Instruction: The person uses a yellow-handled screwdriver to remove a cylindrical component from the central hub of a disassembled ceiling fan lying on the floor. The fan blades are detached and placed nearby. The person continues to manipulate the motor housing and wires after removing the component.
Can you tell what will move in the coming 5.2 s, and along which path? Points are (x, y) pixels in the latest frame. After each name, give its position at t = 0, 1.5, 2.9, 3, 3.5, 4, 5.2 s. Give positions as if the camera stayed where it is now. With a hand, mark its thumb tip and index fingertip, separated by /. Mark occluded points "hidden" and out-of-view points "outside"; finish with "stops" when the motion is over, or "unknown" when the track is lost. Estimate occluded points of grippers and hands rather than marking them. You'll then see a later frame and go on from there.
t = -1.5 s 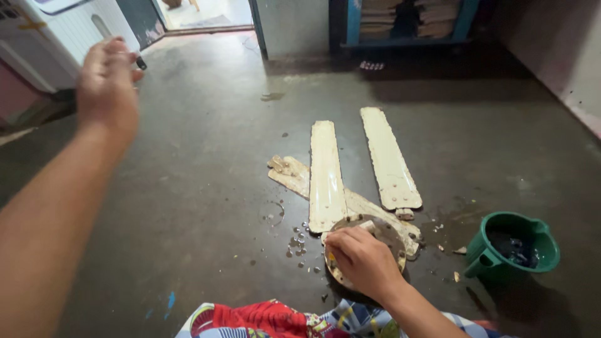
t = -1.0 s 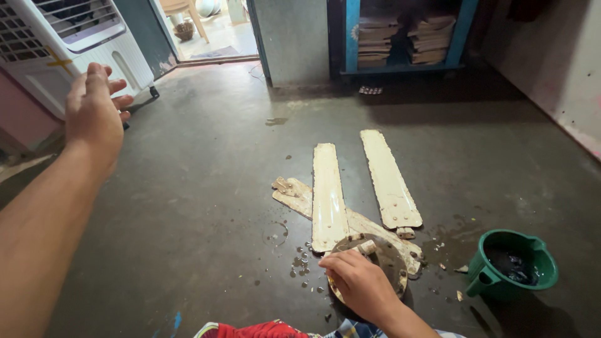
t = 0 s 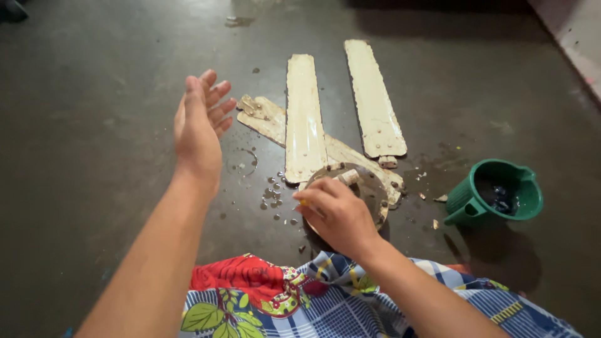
yellow-handled screwdriver: (304, 203) (300, 203) (286, 185) (291, 197) (297, 212) (311, 217) (323, 216)
left hand: (188, 83)/(213, 75) (246, 134)/(266, 141) (265, 146)/(277, 152) (265, 146)/(276, 152) (216, 117)/(229, 120) (121, 117)/(132, 115) (224, 144)/(220, 127)
right hand: (300, 209)/(297, 196) (310, 209)/(292, 193) (285, 193)/(278, 187) (291, 190)/(282, 185) (300, 200)/(295, 195) (320, 216)/(316, 211) (331, 216)/(325, 211)

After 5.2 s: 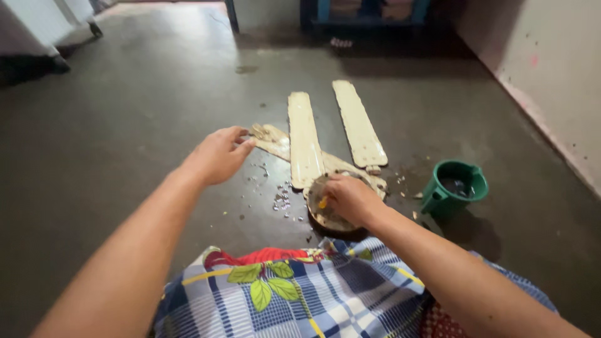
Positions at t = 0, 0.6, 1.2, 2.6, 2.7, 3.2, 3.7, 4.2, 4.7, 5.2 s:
yellow-handled screwdriver: (323, 202) (317, 200) (301, 191) (305, 187) (305, 186) (305, 191) (307, 190) (304, 188) (299, 191) (302, 183)
left hand: (250, 143)/(244, 133) (278, 155)/(284, 154) (285, 158)/(294, 165) (285, 161)/(293, 169) (288, 159)/(295, 168) (368, 265)/(365, 268) (272, 171)/(265, 177) (280, 173)/(276, 182) (282, 173)/(279, 181) (285, 172)/(281, 181)
right hand: (329, 201)/(325, 198) (314, 206)/(312, 194) (307, 196)/(297, 182) (305, 193)/(297, 183) (305, 192)/(297, 182) (309, 192)/(301, 182) (314, 189)/(303, 181) (305, 197)/(297, 184) (314, 197)/(293, 183) (301, 175)/(298, 169)

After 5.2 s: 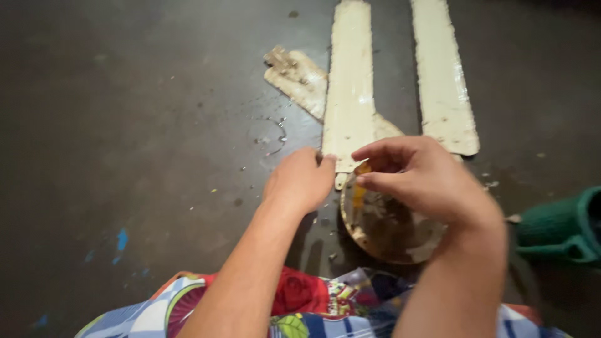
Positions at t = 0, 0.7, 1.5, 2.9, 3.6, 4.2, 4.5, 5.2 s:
yellow-handled screwdriver: (359, 192) (362, 205) (358, 233) (365, 229) (362, 230) (370, 231) (366, 227) (354, 217)
round ceiling fan motor housing: (394, 214) (394, 214) (384, 204) stops
left hand: (330, 158)/(319, 165) (337, 163)/(325, 170) (339, 184)/(327, 186) (345, 190)/(330, 189) (346, 191)/(330, 191) (348, 193)/(335, 192) (347, 184)/(340, 183) (352, 184)/(345, 174)
right hand: (361, 179)/(355, 163) (375, 199)/(358, 188) (364, 241)/(351, 221) (380, 238)/(362, 212) (375, 238)/(371, 220) (377, 234)/(369, 213) (372, 234)/(371, 207) (363, 229)/(358, 202)

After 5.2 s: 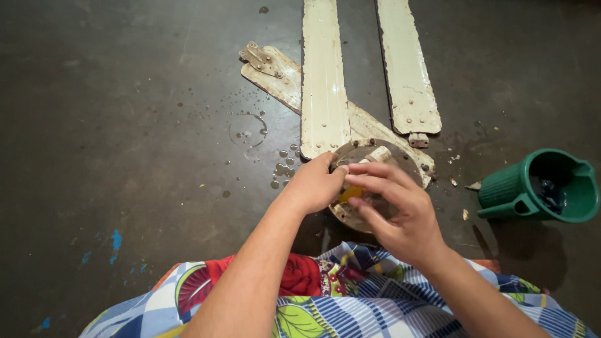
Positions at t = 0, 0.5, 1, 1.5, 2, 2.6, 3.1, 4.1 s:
yellow-handled screwdriver: (349, 194) (350, 194) (385, 172) (423, 154) (425, 193) (427, 225) (415, 202) (390, 181)
round ceiling fan motor housing: (375, 184) (376, 185) (373, 185) (373, 185) (373, 185) (371, 180) (339, 164) (340, 166)
left hand: (343, 168)/(336, 161) (344, 168)/(337, 159) (322, 198)/(319, 189) (326, 181)/(315, 175) (316, 189)/(308, 188) (322, 173)/(322, 167) (313, 167)/(295, 158) (325, 175)/(296, 144)
right hand: (358, 204)/(352, 181) (355, 205)/(350, 183) (403, 169)/(407, 143) (447, 144)/(465, 120) (435, 182)/(430, 174) (421, 197)/(409, 198) (410, 174)/(410, 160) (400, 166)/(412, 157)

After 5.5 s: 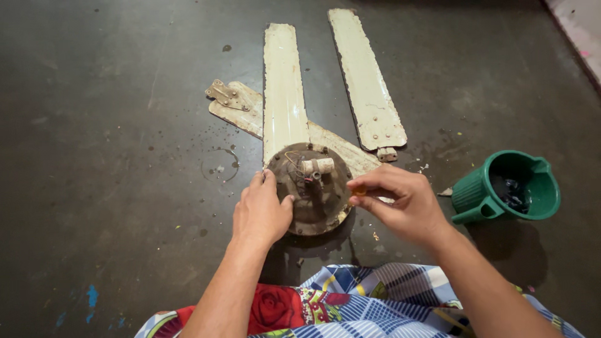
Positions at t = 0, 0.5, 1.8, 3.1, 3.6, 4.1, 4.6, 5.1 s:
yellow-handled screwdriver: (359, 192) (365, 190) (323, 163) (320, 166) (379, 179) (375, 184) (369, 192) (366, 196)
right hand: (356, 203)/(352, 186) (356, 199)/(358, 178) outside (328, 188)/(329, 158) (365, 194)/(376, 158) (371, 186)/(380, 177) (359, 195)/(378, 193) (358, 203)/(367, 196)

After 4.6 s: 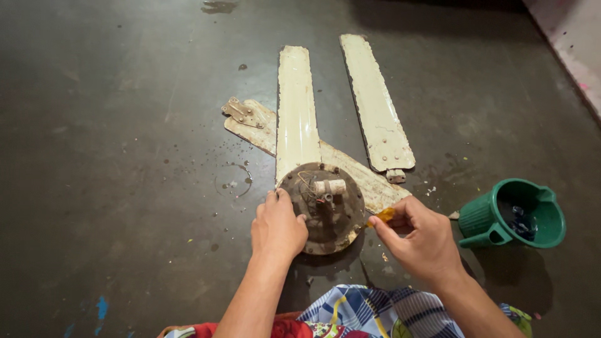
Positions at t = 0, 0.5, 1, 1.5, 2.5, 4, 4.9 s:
yellow-handled screwdriver: (380, 218) (378, 221) (380, 223) (374, 215) (368, 225) stops
right hand: (373, 222)/(392, 220) (373, 230)/(381, 222) (370, 231)/(374, 215) (382, 228)/(369, 206) (372, 232)/(363, 211) (377, 232)/(364, 212) (378, 232)/(366, 216)

